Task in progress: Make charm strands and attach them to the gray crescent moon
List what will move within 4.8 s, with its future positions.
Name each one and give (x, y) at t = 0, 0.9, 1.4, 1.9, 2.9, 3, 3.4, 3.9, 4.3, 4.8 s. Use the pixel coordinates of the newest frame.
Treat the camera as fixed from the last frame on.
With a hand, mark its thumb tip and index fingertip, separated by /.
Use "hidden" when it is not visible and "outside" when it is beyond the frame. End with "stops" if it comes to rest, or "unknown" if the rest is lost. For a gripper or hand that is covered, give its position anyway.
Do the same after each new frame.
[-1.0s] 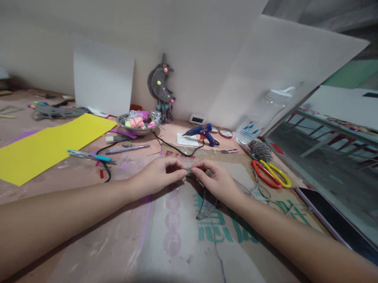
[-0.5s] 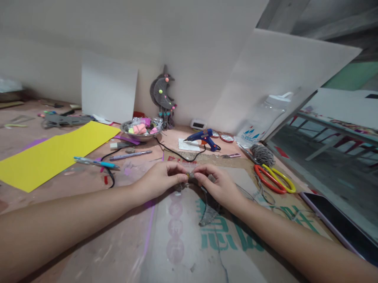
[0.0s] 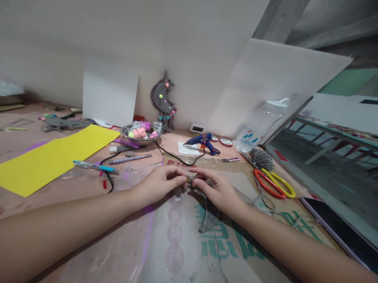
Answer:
gray felt crescent moon: (211, 211) (210, 210) (209, 211) (210, 198) (210, 198) (208, 198) (208, 206) (208, 208) stops
small thread snips: (230, 160) (230, 160) (230, 160) (229, 155) (227, 147) (217, 154) (202, 179) (198, 182) stops
right hand: (195, 179)/(188, 172) (194, 181)/(190, 172) (192, 184)/(189, 173) (206, 170)/(203, 159) (232, 156)/(229, 154) (222, 162)/(217, 160) (206, 184)/(199, 181) (203, 186)/(196, 186) stops

